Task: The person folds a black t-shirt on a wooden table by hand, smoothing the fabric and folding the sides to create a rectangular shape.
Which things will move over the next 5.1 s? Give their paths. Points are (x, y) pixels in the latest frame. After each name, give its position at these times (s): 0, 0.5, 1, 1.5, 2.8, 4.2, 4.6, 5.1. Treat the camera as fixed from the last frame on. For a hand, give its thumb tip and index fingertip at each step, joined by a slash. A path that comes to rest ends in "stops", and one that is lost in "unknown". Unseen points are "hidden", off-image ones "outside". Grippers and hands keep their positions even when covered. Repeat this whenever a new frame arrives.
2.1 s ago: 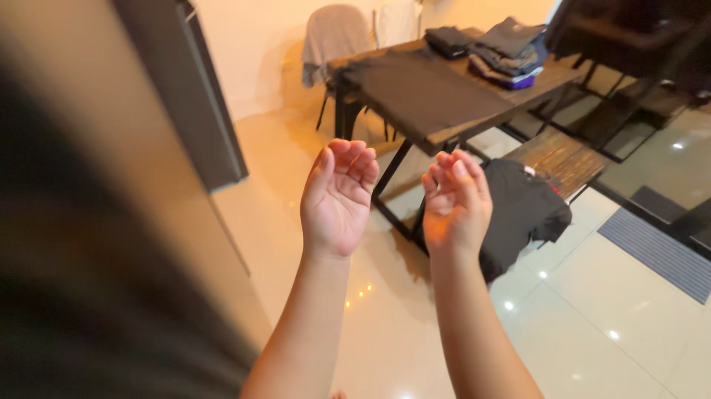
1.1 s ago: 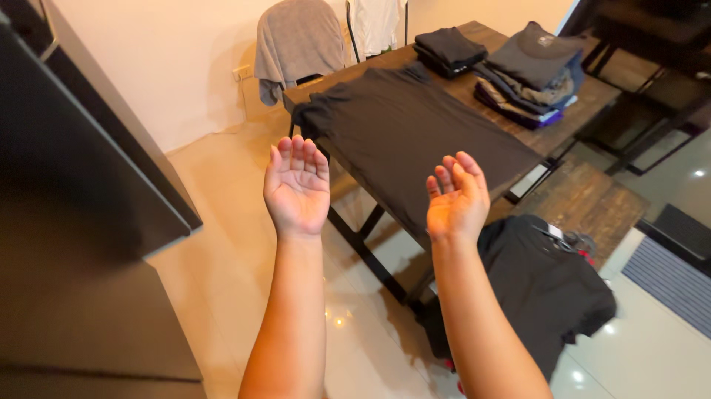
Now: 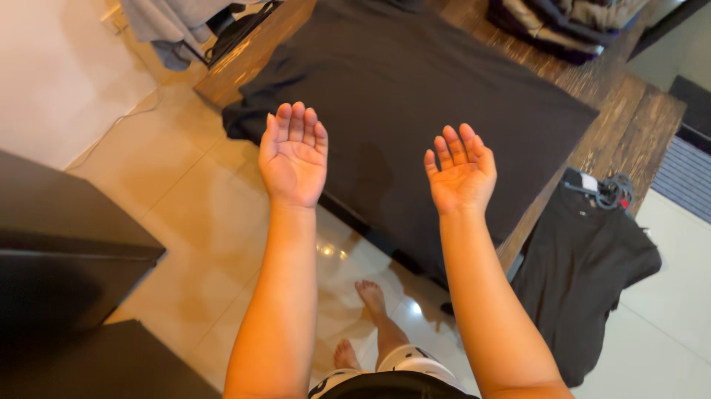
left hand: (269, 119)/(283, 111) (245, 109)/(259, 96) (133, 198)/(141, 179) outside unknown
right hand: (477, 139)/(465, 127) (446, 94)/(433, 84) (358, 86)/(340, 79) (204, 202)/(183, 203) unknown

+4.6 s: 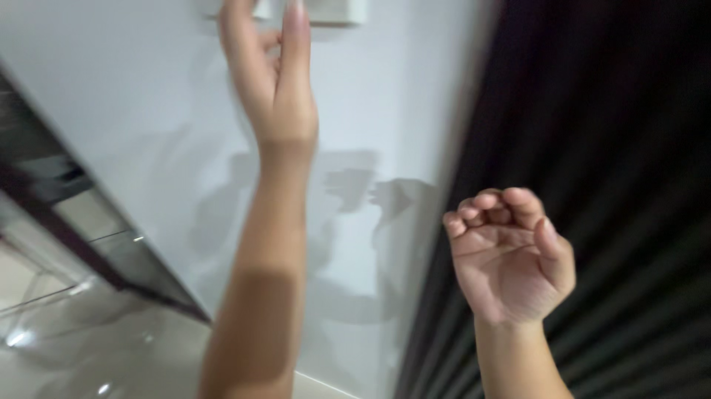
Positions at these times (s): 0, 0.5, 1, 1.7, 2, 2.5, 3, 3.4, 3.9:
left hand: (299, 28)/outside outside unknown
right hand: (544, 224)/(510, 206) outside unknown

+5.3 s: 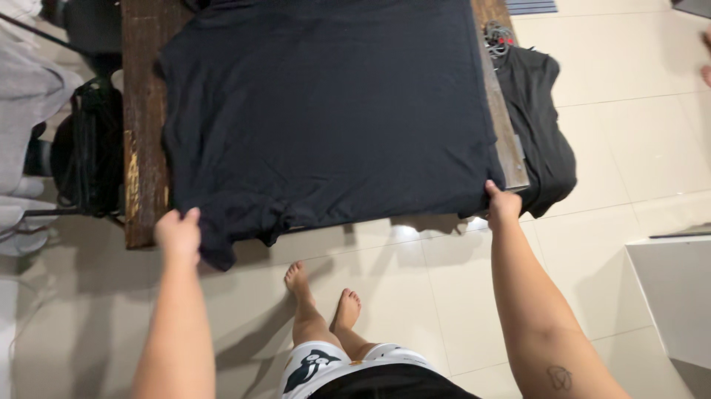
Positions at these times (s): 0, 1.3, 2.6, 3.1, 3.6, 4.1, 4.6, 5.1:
black t-shirt: (331, 109) (334, 126) (334, 126) (323, 111) (330, 127) (330, 126) (325, 139) (345, 140)
left hand: (196, 209)/(190, 217) (279, 204)/(262, 181) (230, 86)/(228, 60) (149, 5)/(137, 2) (218, 20)/(218, 29) (154, 44)/(136, 16) (138, 63)/(129, 59) (169, 21)/(162, 29)
right hand: (490, 179)/(490, 193) (354, 191)/(357, 163) (236, 89)/(239, 57) (354, 30)/(362, 3) outside outside outside (315, 20)/(312, 7)

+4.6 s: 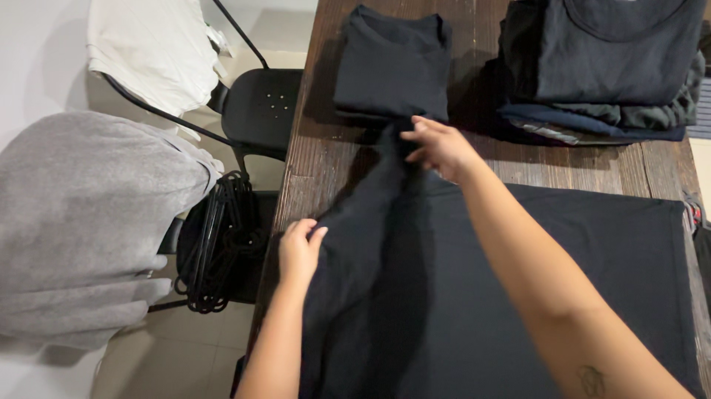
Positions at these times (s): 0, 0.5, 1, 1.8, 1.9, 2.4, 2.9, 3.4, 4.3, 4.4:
black t-shirt: (483, 310) (492, 296) (496, 297) (469, 274) (466, 275) (466, 275) (466, 275) (490, 284) (457, 268) (446, 284)
left hand: (323, 230)/(314, 225) (359, 191)/(345, 188) (372, 172)/(356, 145) (461, 156)/(460, 141) (512, 207)/(511, 195) (534, 271)/(528, 238) outside outside (543, 376)/(540, 352) outside
right hand: (421, 125)/(419, 127) (493, 184)/(491, 169) (548, 166)/(548, 151) (638, 155)/(647, 135) (591, 195)/(602, 171) (675, 291)/outside outside outside/(643, 374) outside/(690, 392) (676, 369)/(684, 361)

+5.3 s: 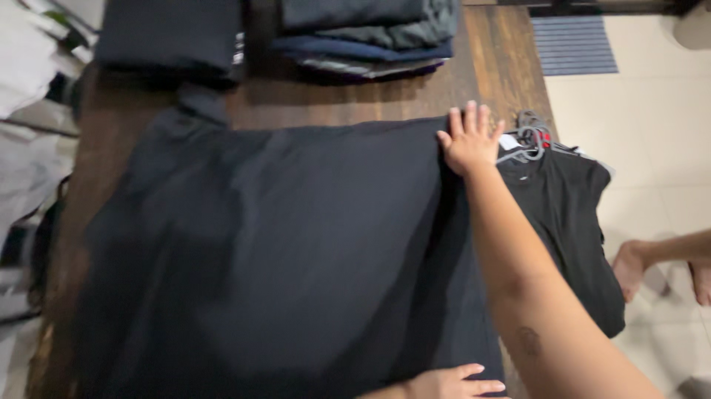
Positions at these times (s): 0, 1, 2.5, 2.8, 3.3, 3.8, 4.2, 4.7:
black t-shirt: (306, 266) (333, 246) (298, 223) (314, 214) (284, 251) (240, 268) stops
left hand: outside (170, 387)/(167, 389) (104, 231)/(89, 217) (71, 231)/(87, 218) (117, 354)/(107, 340) (72, 352)/(70, 333) (85, 332)/(89, 320) (109, 314)/(100, 299)
right hand: (438, 134)/(453, 108) (511, 348)/(550, 362) (481, 242)/(477, 239) (469, 231)/(465, 225) (261, 301)/(265, 295) (222, 333)/(227, 327) (137, 318)/(133, 308) (286, 302)/(283, 294)

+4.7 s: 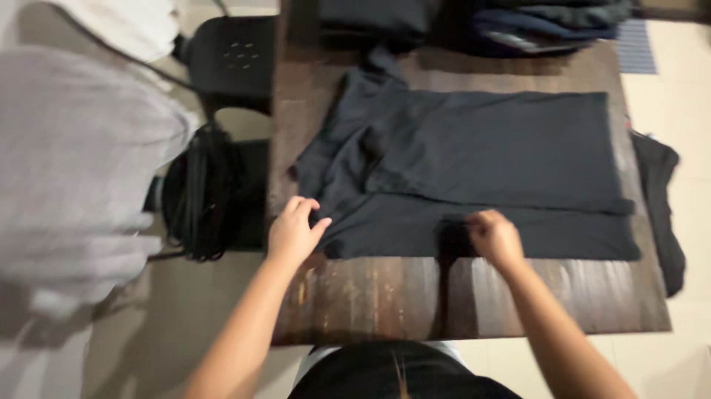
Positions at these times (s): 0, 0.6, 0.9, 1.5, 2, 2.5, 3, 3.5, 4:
black t-shirt: (467, 177) (454, 176) (475, 172) (503, 226) (516, 245) (501, 226) (483, 195) (476, 220) (454, 222)
left hand: (330, 221)/(318, 209) (371, 178)/(371, 177) (370, 163)/(373, 161) (384, 359)/(393, 351) outside/(373, 389) (373, 296)/(347, 280) (339, 344)/(333, 336) (362, 339)/(347, 335) (363, 345)/(349, 333)
right hand: (475, 225)/(471, 218) (583, 200)/(582, 190) (592, 200)/(589, 194) (643, 297)/(636, 295) (622, 331)/(618, 324) (514, 293)/(506, 284) (487, 277)/(489, 271) (331, 275)/(313, 276) (326, 270)/(316, 272)

